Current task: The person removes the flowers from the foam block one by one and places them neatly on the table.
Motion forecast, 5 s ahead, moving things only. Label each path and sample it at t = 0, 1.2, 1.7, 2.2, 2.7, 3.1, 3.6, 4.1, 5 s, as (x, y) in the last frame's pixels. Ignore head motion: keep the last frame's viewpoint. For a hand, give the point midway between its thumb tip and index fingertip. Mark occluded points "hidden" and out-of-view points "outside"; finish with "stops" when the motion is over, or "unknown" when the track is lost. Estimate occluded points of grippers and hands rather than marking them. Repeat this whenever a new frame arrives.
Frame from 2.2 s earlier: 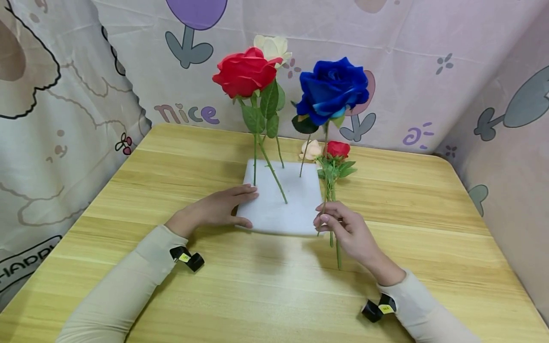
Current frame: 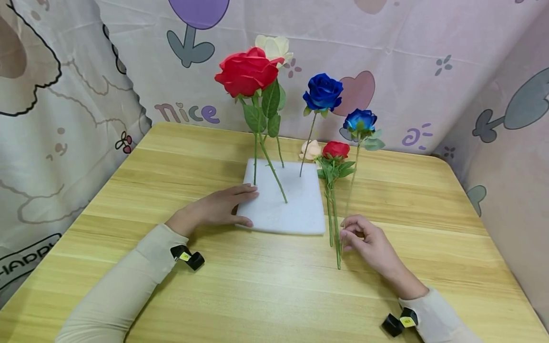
dark blue rose with leaves: (356, 167) (349, 189) stops
right hand: (338, 233) (339, 244) (343, 237) (339, 235) (344, 236) (344, 229) (329, 220) (302, 210) (275, 188)

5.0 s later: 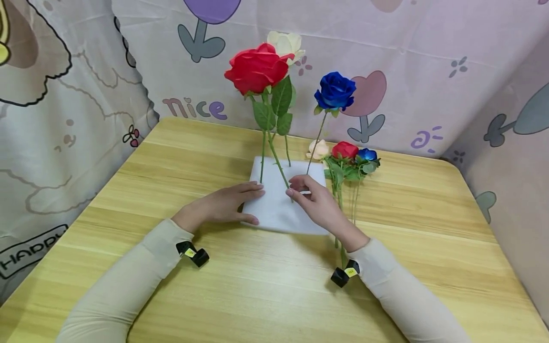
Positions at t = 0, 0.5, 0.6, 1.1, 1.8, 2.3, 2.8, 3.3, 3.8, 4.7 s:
large red rose: (268, 130) (266, 130) (266, 131) (274, 131) (289, 129) (290, 127) (305, 126) (334, 107) (340, 109) (374, 129)
right hand: (283, 187) (278, 184) (277, 185) (280, 188) (283, 186) (284, 185) (287, 184) (291, 175) (302, 180) (335, 197)

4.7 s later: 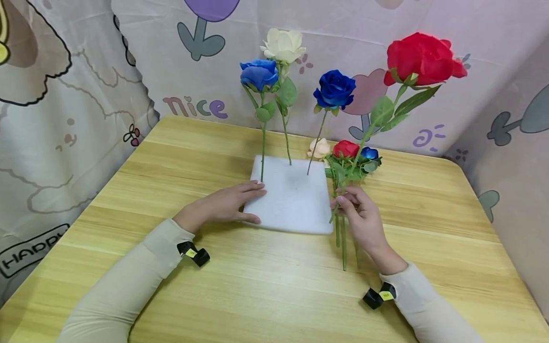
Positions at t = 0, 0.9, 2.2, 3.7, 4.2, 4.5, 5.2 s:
large red rose: (376, 128) (399, 141) (415, 166) (397, 205) (391, 201) stops
right hand: (335, 196) (367, 207) (386, 215) (381, 231) (382, 226) (373, 214) (340, 188)

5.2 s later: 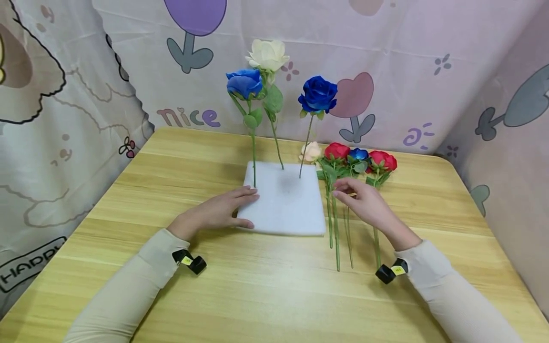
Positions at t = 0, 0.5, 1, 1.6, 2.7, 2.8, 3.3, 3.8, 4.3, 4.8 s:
dark blue rose with thin stem: (311, 123) (311, 123) (311, 123) (311, 123) (326, 124) (328, 123) (324, 118) (324, 116) (330, 119) (347, 127)
right hand: (329, 190) (316, 178) (310, 169) (301, 161) (298, 162) (299, 162) (301, 161) (305, 163) (316, 167) (331, 175)

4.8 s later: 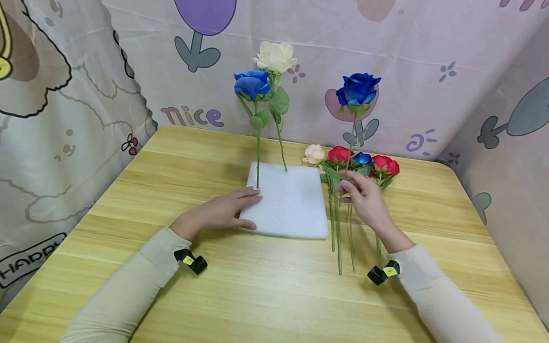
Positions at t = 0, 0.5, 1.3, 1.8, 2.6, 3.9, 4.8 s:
dark blue rose with thin stem: (353, 131) (363, 141) (393, 154) (410, 167) (414, 181) (409, 201) (407, 202)
right hand: (335, 178) (352, 186) (379, 198) (392, 205) (403, 211) (406, 222) (406, 221)

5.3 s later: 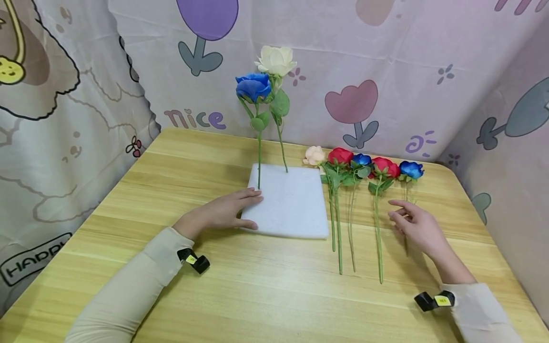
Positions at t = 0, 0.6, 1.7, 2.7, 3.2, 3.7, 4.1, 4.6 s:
light blue rose: (259, 129) (259, 129) (259, 129) (259, 129) (259, 129) (258, 130) (262, 129) (264, 111)
right hand: (387, 207) (336, 193) (285, 183) (264, 175) (256, 173) (250, 173) (250, 174) (255, 162)

